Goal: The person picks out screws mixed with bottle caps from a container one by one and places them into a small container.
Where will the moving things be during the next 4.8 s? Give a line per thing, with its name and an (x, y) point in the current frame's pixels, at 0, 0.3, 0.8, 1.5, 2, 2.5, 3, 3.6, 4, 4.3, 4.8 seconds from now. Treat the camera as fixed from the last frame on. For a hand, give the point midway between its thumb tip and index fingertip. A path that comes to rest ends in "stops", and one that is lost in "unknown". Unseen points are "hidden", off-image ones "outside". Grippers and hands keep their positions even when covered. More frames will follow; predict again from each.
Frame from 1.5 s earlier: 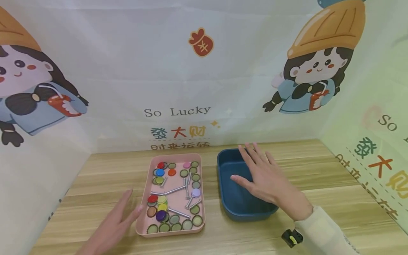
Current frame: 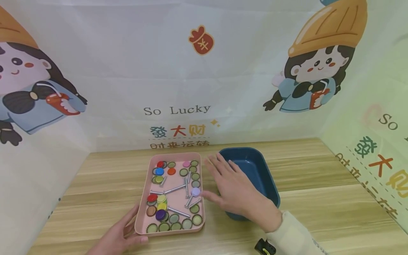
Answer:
long silver screw: (178, 212) (178, 212) (178, 212) (178, 212) (178, 212) (178, 212) (178, 212) (171, 208) (171, 209) (170, 209) (165, 201)
right hand: (197, 172) (192, 176) (182, 181) (175, 186) (170, 192) (168, 199) (172, 205) (172, 203) (174, 201) (173, 201) (170, 196)

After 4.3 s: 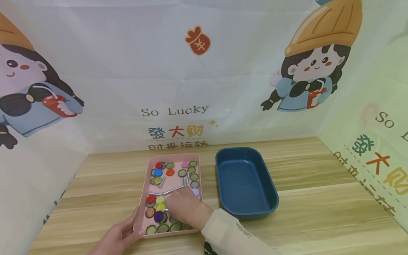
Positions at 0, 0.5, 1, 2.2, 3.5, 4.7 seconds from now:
long silver screw: (168, 210) (163, 203) (170, 192) (188, 189) (224, 168) (230, 163)
right hand: (171, 202) (169, 197) (170, 188) (189, 183) (222, 166) (228, 161)

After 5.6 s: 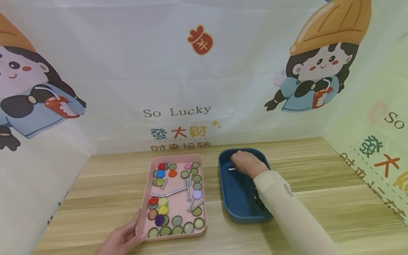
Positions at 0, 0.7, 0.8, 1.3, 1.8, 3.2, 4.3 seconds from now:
right hand: (231, 165) (232, 167) (232, 167) (232, 166) (232, 161) (213, 162) (187, 173)

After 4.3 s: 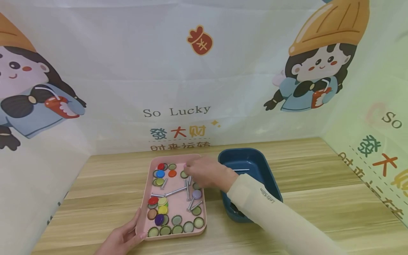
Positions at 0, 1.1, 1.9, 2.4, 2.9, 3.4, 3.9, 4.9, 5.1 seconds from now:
long silver screw: (175, 192) (175, 192) (175, 192) (175, 192) (168, 196) (168, 196) (169, 196) (173, 188) (176, 186)
right hand: (187, 172) (176, 182) (172, 184) (170, 188) (168, 188) (168, 188) (167, 188) (172, 181) (175, 181)

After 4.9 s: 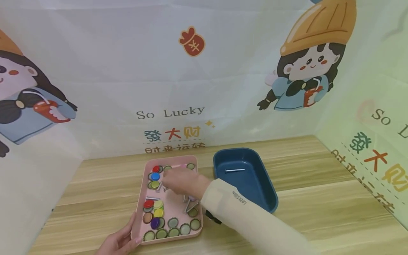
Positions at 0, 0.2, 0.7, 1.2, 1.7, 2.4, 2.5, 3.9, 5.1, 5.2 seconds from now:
long silver screw: (167, 190) (170, 188) (179, 184) (191, 180) (202, 176) (218, 173) (220, 172) (230, 172) stops
right hand: (167, 183) (170, 183) (179, 178) (188, 175) (194, 172) (210, 169) (213, 169) (224, 169) (225, 172) (225, 172)

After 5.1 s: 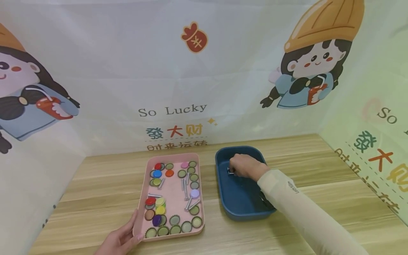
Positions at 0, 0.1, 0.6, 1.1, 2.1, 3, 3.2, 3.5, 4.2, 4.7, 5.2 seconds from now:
right hand: (227, 171) (227, 170) (227, 170) (226, 166) (213, 164) (196, 169) (191, 171) (184, 176) (174, 185) (169, 186) (164, 188)

